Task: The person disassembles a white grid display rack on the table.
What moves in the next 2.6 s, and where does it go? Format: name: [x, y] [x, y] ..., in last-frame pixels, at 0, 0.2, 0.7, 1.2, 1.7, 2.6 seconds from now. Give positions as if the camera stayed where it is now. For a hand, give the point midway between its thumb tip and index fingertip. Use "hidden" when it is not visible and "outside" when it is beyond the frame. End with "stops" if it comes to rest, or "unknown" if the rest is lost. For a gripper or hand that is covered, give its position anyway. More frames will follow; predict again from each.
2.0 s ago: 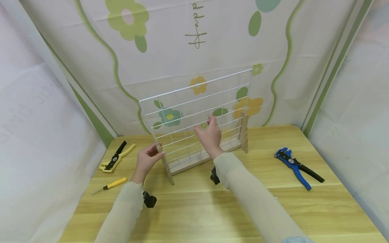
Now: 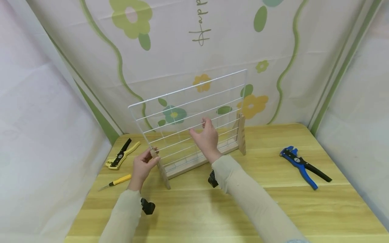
white wire grid panel: [196, 126] [196, 126] [197, 120] [196, 119] [195, 117] [194, 114]
right hand: [196, 124] [196, 124] [197, 119] [195, 117] [195, 116] [193, 112]

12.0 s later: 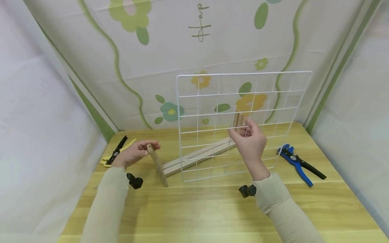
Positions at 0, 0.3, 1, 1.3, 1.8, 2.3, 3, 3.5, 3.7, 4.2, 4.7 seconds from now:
white wire grid panel: [236, 128] [244, 134] [248, 137] stops
wooden rack stand: [200, 155] [200, 156] [200, 159] [197, 160] [192, 162] [188, 164] [181, 167] [176, 168] [173, 170] [167, 172] [163, 173]
left hand: [153, 149] [153, 150] [150, 158] [146, 162] [138, 167] [132, 171] [124, 177] [117, 181] [115, 183] [108, 190] [104, 196]
right hand: [238, 125] [243, 132] [249, 135] stops

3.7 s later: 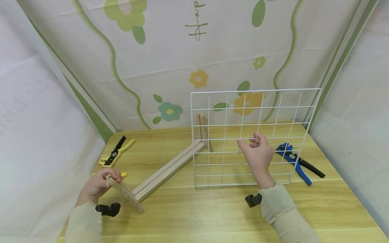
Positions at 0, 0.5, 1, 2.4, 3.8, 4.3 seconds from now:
white wire grid panel: [249, 139] [248, 139] [246, 139] [241, 143] stops
wooden rack stand: [171, 169] [164, 172] [160, 173] [156, 173] [153, 171] [151, 169]
left hand: [111, 183] [105, 190] [100, 196] [102, 201] [104, 200] [108, 199]
right hand: [247, 137] [245, 138] [245, 136] [239, 136] stops

